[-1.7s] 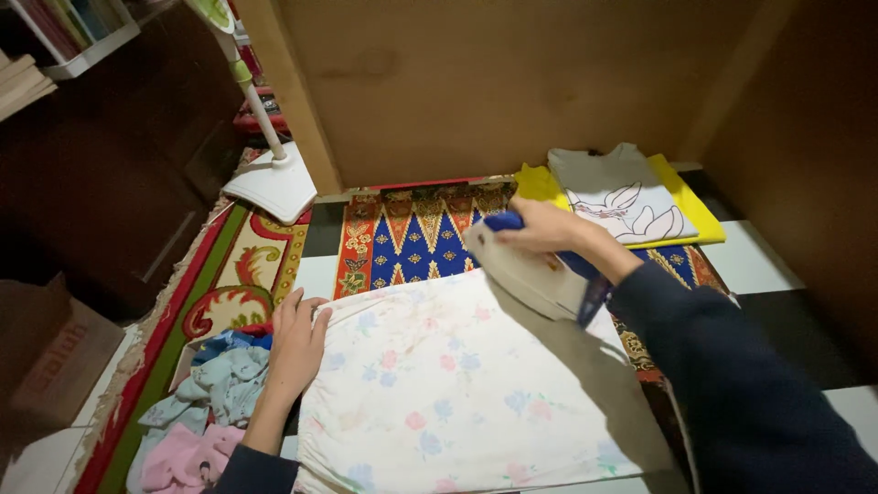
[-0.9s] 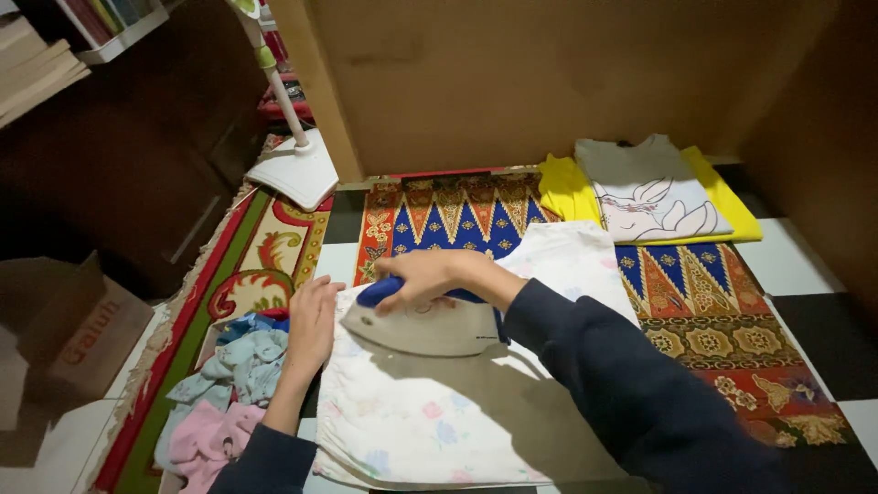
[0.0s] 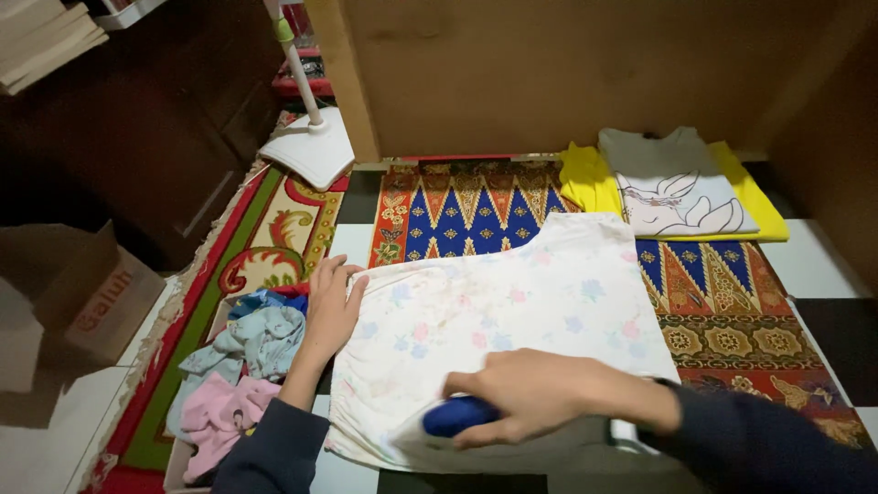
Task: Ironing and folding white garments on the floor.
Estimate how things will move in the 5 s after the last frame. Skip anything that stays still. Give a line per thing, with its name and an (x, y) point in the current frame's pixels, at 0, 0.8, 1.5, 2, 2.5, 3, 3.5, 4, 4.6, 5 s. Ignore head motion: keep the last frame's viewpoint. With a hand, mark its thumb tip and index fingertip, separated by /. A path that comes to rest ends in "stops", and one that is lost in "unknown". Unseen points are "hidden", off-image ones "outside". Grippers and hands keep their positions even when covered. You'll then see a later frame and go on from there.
white iron with blue handle: (491, 436) (533, 408) (558, 293) (633, 348) (538, 441) (669, 430) (581, 248) (622, 341) (595, 290) (596, 319)
left hand: (363, 283)/(356, 273) (357, 280)/(356, 274) (362, 282)/(356, 274) (364, 282)/(356, 273) (363, 282)/(356, 273) (363, 284)/(356, 275) (365, 282)/(358, 273) (365, 282)/(364, 259) (363, 281)/(371, 263) (363, 281)/(370, 264)
right hand: (463, 453)/(457, 409) (495, 397)/(494, 362) (515, 258)/(537, 246) (598, 348)/(597, 318) (512, 462)/(498, 405) (633, 412)/(637, 383) (557, 195)/(578, 180) (590, 275)/(615, 264) (572, 223)/(596, 212) (569, 253)/(595, 239)

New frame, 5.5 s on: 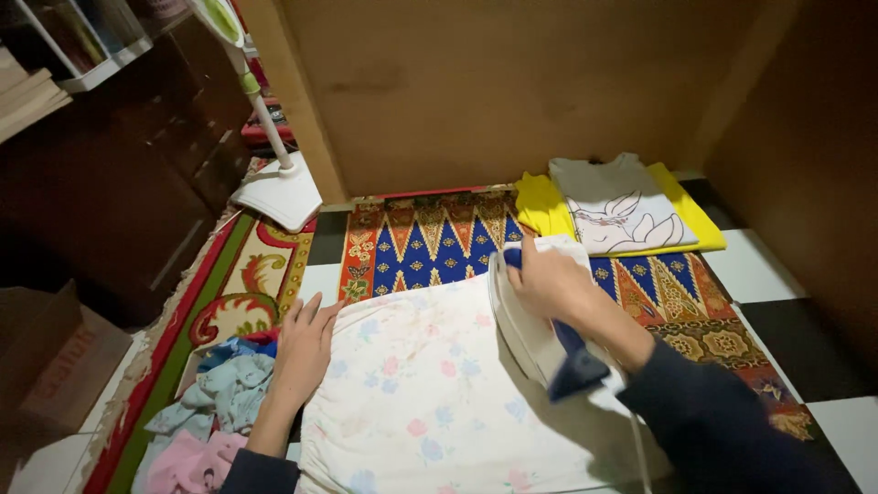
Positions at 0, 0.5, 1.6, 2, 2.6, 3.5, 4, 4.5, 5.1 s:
white iron with blue handle: (540, 327) (524, 280) (575, 308) (626, 324) (540, 441) (809, 279) (851, 297) stops
white floral shorts: (462, 384) (462, 384) (462, 384) (462, 384) (462, 384) (462, 384) (462, 384) (488, 366) (481, 335)
left hand: (332, 321)/(338, 304) (330, 323)/(336, 306) (330, 322)/(337, 304) (330, 322)/(337, 305) (328, 321)/(335, 304) (328, 323)/(333, 305) (330, 321)/(327, 305) (320, 317)/(315, 311) (318, 266)/(320, 259)
right hand: (511, 267)/(532, 250) (504, 224)/(526, 212) (551, 249)/(574, 234) (585, 316)/(583, 285) (516, 469)/(486, 426) (819, 285)/(818, 284) (782, 412)/(810, 415) (553, 266)/(536, 225) (580, 215)/(585, 201)

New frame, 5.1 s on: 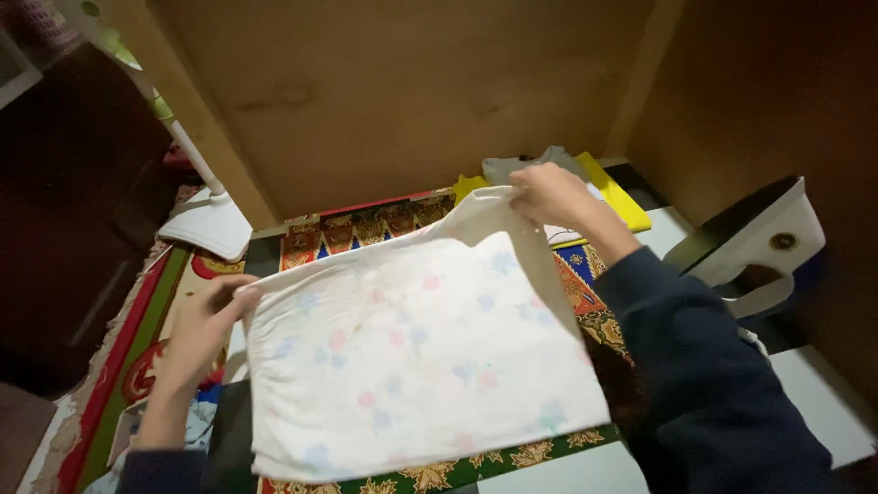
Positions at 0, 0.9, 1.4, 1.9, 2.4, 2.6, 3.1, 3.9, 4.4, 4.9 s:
white floral shorts: (425, 343) (436, 360) (436, 362) (432, 360) (432, 360) (432, 360) (432, 360) (425, 359) (478, 342) (497, 347)
left hand: (254, 296)/(257, 288) (377, 300)/(377, 264) (458, 294)/(459, 263) (466, 300)/(475, 270) (405, 309)/(396, 274) (323, 322)/(307, 289) (300, 331)/(283, 299) (276, 408)/(254, 416) (484, 309)/(476, 286) (521, 322)/(521, 296)
right hand: (514, 214)/(517, 200) (519, 263)/(513, 245) (515, 284)/(510, 257) (472, 305)/(482, 257) (472, 310)/(486, 256) (473, 309)/(488, 256) (483, 307)/(498, 247) (573, 375)/(591, 312) (574, 376)/(586, 314) (578, 354)/(574, 346)

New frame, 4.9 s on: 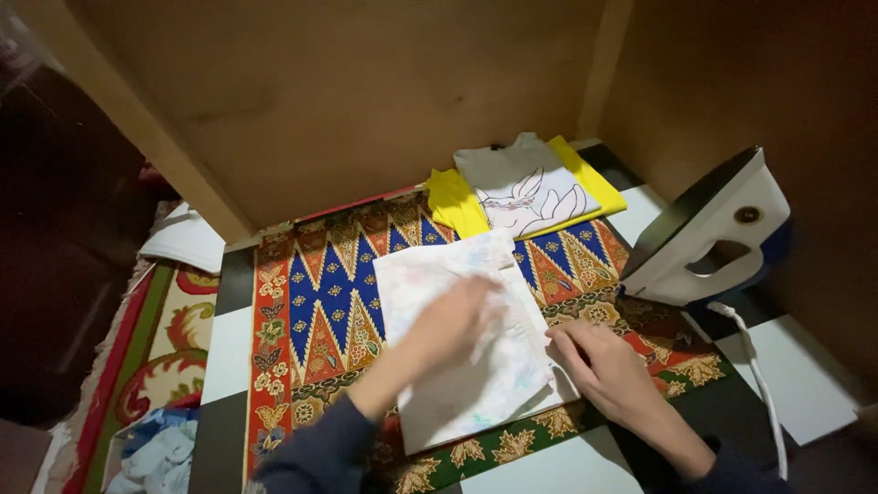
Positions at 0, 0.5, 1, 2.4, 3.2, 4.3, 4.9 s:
white floral shorts: (473, 340) (466, 338) (470, 334) (470, 334) (473, 334) (476, 208) (482, 173)
left hand: (496, 313)/(495, 287) (462, 264)/(463, 245) (468, 279)/(472, 245) (405, 282)/(413, 254) (368, 298)/(402, 275) (358, 154)/(358, 152) (457, 218)/(448, 205)
right hand: (554, 340)/(551, 333) (524, 359)/(539, 349) (519, 357)/(530, 307) (408, 477)/(389, 431) (402, 438)/(418, 400) (576, 95)/(571, 82) (538, 137)/(542, 132)

